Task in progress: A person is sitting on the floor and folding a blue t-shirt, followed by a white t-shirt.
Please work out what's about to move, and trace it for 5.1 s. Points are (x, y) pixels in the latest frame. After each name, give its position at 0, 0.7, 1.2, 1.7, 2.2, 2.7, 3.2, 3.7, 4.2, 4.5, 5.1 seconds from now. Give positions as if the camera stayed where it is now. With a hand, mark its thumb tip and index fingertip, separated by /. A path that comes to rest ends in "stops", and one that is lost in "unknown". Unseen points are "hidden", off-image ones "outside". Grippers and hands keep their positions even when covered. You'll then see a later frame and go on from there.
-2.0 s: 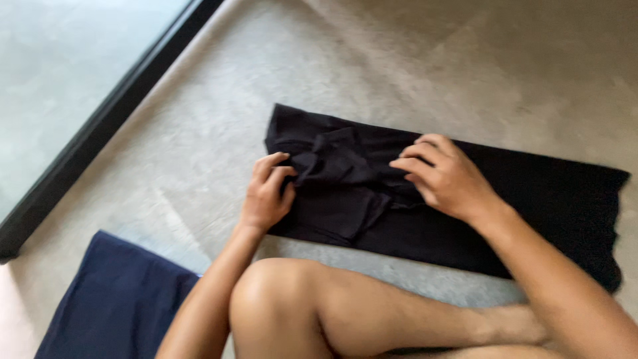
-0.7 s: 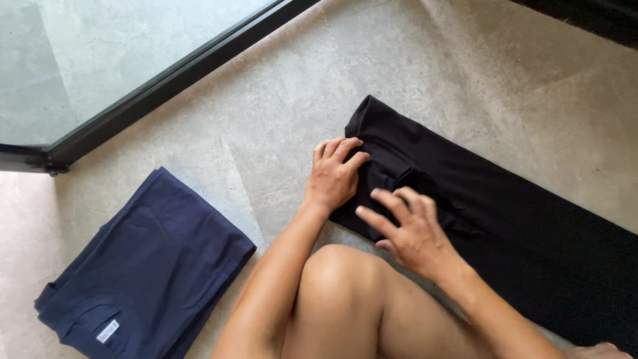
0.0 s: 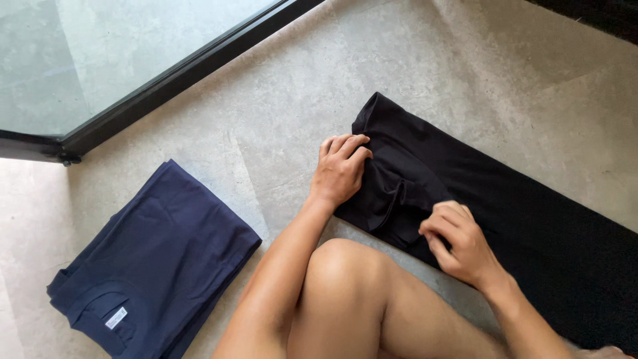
black t-shirt: (495, 219) (499, 224) (500, 228) (497, 225) (494, 225) (489, 224) (471, 217) (459, 217) (484, 221) (488, 223) (477, 211)
left hand: (362, 159)/(369, 157) (362, 162)/(367, 159) (363, 166)/(369, 159) (367, 168)/(370, 160) (371, 165)/(366, 161) (360, 169)/(368, 160) (365, 161)/(362, 157) (359, 157)/(356, 156) (363, 156)/(357, 157) (362, 159)/(357, 156) (362, 160)/(362, 141)
right hand: (423, 233)/(420, 232) (420, 243)/(426, 239) (404, 231)/(397, 223) (404, 241)/(403, 198) (398, 222)/(398, 216) (416, 203)/(412, 198) (431, 119)/(433, 116) (415, 134)/(423, 109) (437, 207)/(437, 197) (431, 204)/(440, 169) (366, 169)/(372, 127)

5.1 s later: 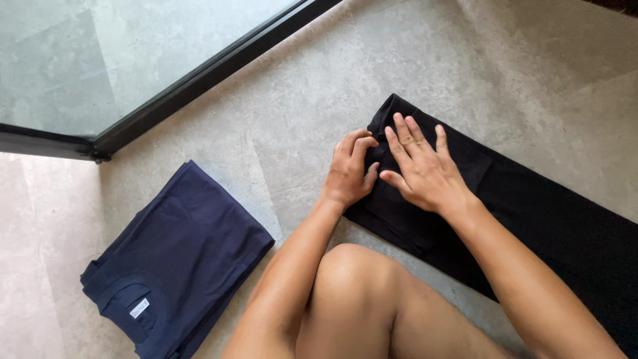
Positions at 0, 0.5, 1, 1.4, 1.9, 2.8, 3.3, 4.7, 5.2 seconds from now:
black t-shirt: (496, 221) (492, 217) (507, 233) (529, 240) (531, 240) (539, 244) (577, 252) (605, 271) (611, 268)
left hand: (376, 165)/(375, 145) (374, 163)/(377, 152) (372, 164)/(388, 154) (375, 164)/(394, 156) (387, 163)/(399, 153) outside outside outside outside
right hand: (379, 175)/(387, 131) (377, 131)/(393, 95) (458, 179)/(483, 143) (490, 267)/(500, 221) outside outside outside outside outside

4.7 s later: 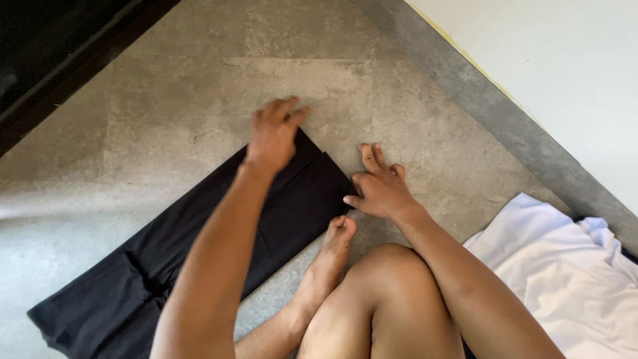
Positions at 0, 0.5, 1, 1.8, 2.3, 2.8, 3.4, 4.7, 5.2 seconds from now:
black t-shirt: (199, 249) (206, 238) (211, 232) (202, 239) (195, 238) (197, 239) (202, 236) stops
left hand: (292, 129)/(307, 112) (286, 121)/(289, 116) (282, 108)/(293, 106) (252, 123)/(259, 124) (287, 161)/(267, 146) (292, 170)/(276, 147) (272, 107)/(260, 105) (317, 187)/(313, 161) (316, 171)/(304, 169)
right hand: (345, 203)/(361, 197) (355, 198)/(357, 185) (353, 181)/(362, 162) (342, 206)/(337, 200) (341, 189)/(341, 180) (341, 199)/(349, 190) (336, 187)/(348, 190) stops

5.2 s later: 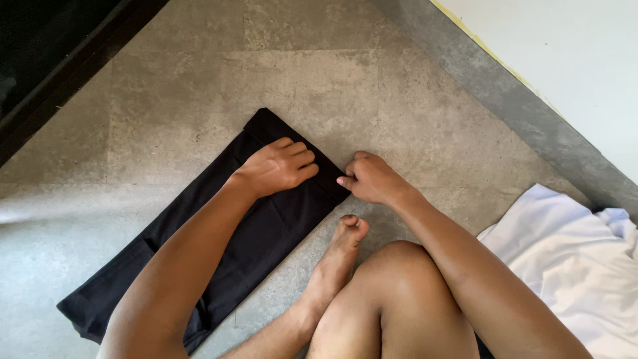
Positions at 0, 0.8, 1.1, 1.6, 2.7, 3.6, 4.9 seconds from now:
black t-shirt: (207, 237) (206, 237) (206, 235) (206, 237) (204, 236) (216, 226) (159, 280)
left hand: (318, 170)/(306, 168) (310, 172)/(306, 171) (343, 200)/(329, 199) (272, 134)/(246, 122) (312, 146)/(296, 110) (270, 106)/(278, 106) (129, 204)/(127, 202)
right hand: (340, 182)/(354, 186) (344, 195)/(355, 188) (343, 189)/(355, 187) (344, 192)/(355, 187) (346, 194)/(358, 189) (348, 187)/(362, 184) (224, 300)/(216, 293)

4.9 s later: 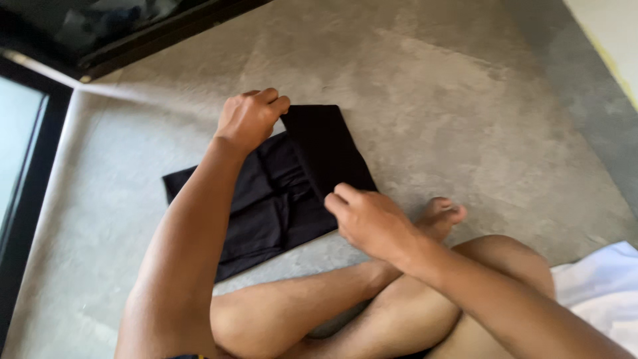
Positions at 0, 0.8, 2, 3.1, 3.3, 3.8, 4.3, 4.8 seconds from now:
black t-shirt: (284, 184) (207, 217) (219, 216) (205, 221) (185, 226) (201, 219) (218, 216) (227, 213)
left hand: (273, 115)/(279, 111) (140, 213)/(126, 191) (190, 279)/(165, 260) (184, 282)/(169, 265) (181, 285)/(167, 269) (166, 280)/(155, 270) (174, 281)/(160, 270) (183, 259)/(167, 249)
right hand: (341, 220)/(338, 211) (186, 292)/(185, 285) (306, 239)/(293, 224) (149, 200)/(142, 189) (127, 231)/(110, 205) (228, 199)/(224, 166) (294, 199)/(305, 176) (296, 198)/(304, 179)

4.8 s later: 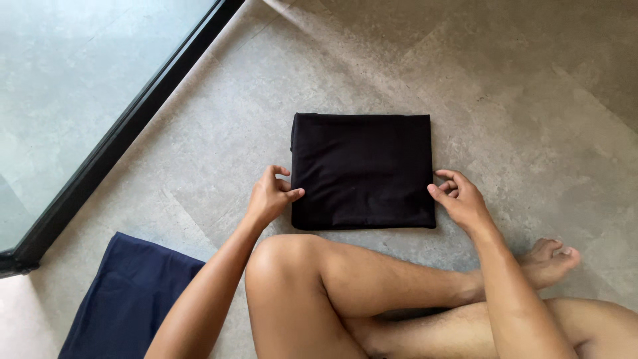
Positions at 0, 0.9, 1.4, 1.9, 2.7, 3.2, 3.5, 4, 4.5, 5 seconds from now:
black t-shirt: (363, 172) (364, 172) (363, 172) (361, 172) (377, 175) (374, 181) stops
left hand: (301, 194)/(287, 178) (292, 203)/(317, 193) (292, 220)/(323, 208) (300, 215)/(322, 205) (298, 174)/(302, 161) (316, 178)/(300, 141) (315, 186)/(315, 144) (318, 196)/(321, 166) stops
right hand: (428, 188)/(437, 174) (427, 210)/(439, 168) (439, 212)/(406, 191) (436, 197)/(412, 188) (461, 164)/(446, 159) (436, 170)/(462, 147) (433, 187)/(448, 158) (432, 192)/(433, 186) (535, 176)/(531, 173) (440, 180)/(453, 166)

